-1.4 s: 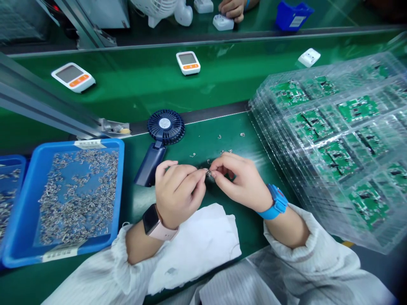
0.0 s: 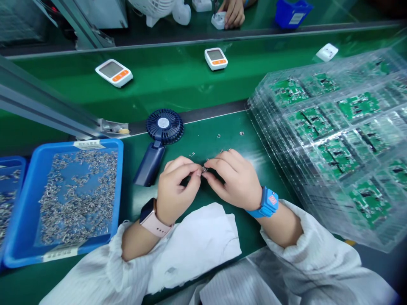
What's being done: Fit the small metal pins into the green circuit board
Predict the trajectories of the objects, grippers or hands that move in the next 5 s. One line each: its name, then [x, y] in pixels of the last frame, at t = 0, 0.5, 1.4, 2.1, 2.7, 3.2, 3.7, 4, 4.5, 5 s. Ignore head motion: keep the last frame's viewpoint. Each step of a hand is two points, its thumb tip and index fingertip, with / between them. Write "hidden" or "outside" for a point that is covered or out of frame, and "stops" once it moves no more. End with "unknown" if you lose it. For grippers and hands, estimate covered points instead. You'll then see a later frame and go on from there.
left hand: [198, 170]/[204, 173] [201, 173]/[206, 177] [200, 174]/[202, 182] [199, 172]/[204, 178] [203, 173]/[204, 174] [202, 174]/[205, 176] [203, 174]/[206, 169] [203, 172]/[204, 170] [201, 171]/[204, 167] [203, 171]/[205, 172]
right hand: [208, 173]/[204, 169] [212, 172]/[207, 171] [210, 175]/[207, 177] [208, 175]/[206, 180] [212, 169]/[214, 173] [211, 171]/[214, 174] [210, 173]/[211, 174] [211, 173]/[211, 174] [213, 168]/[212, 173] [210, 170]/[209, 173]

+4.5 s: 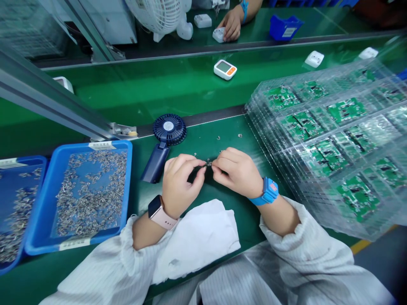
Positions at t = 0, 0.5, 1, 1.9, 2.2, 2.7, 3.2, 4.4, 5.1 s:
small cluster of metal pins: [209, 164] [207, 165] [206, 164] [207, 168] [211, 171] [207, 169] [210, 168] [212, 173] [211, 171]
left hand: [203, 168]/[205, 165] [204, 169]/[206, 170] [202, 167]/[206, 168] [206, 174]/[208, 172] [208, 176]/[208, 171] [209, 174]/[204, 171] [207, 172]/[207, 170] [208, 176]/[210, 176] [206, 175]/[207, 174]
right hand: [214, 165]/[213, 171] [211, 167]/[210, 171] [207, 174]/[211, 175] [209, 164]/[210, 169] [212, 170]/[214, 173] [207, 168]/[208, 172] [213, 166]/[212, 171] [211, 170]/[213, 175] [214, 172]/[212, 174]

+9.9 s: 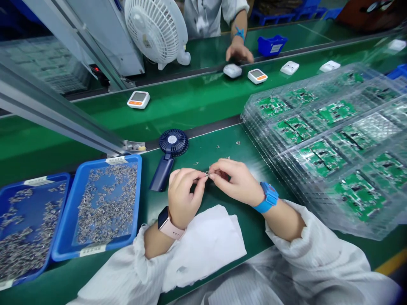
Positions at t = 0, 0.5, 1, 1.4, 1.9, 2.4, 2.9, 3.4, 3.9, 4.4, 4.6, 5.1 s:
left hand: [204, 178]/[205, 178] [206, 176]/[208, 179] [209, 179]/[210, 183] [209, 181]/[211, 182] [206, 179]/[212, 181] [205, 179]/[209, 187] [206, 180]/[209, 193] [205, 181]/[208, 179] [203, 180]/[207, 181] [201, 179]/[205, 181] [204, 181]/[207, 182] [204, 178]/[207, 185]
right hand: [213, 175]/[211, 177] [215, 177]/[213, 178] [217, 174]/[215, 179] [214, 176]/[215, 179] [215, 176]/[217, 179] [214, 179]/[215, 182] [213, 181]/[214, 186] [212, 174]/[216, 179] [213, 175]/[215, 178] [211, 178]/[212, 177] [212, 176]/[212, 181] [213, 177]/[209, 180]

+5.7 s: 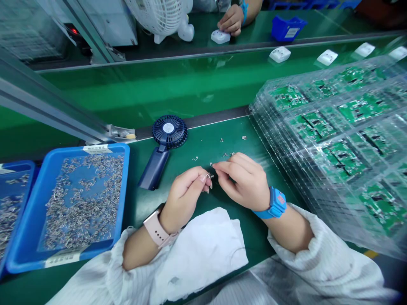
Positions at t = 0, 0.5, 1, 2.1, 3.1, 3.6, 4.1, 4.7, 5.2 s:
left hand: [205, 173]/[210, 187] [206, 174]/[209, 187] [206, 175]/[210, 185] [206, 179]/[213, 179] [206, 179]/[209, 177] stops
right hand: [220, 172]/[212, 172] [215, 177]/[212, 177] [214, 177]/[209, 173] [221, 178]/[218, 180] [219, 176]/[216, 177] [217, 178]/[218, 181] [220, 177]/[217, 178] stops

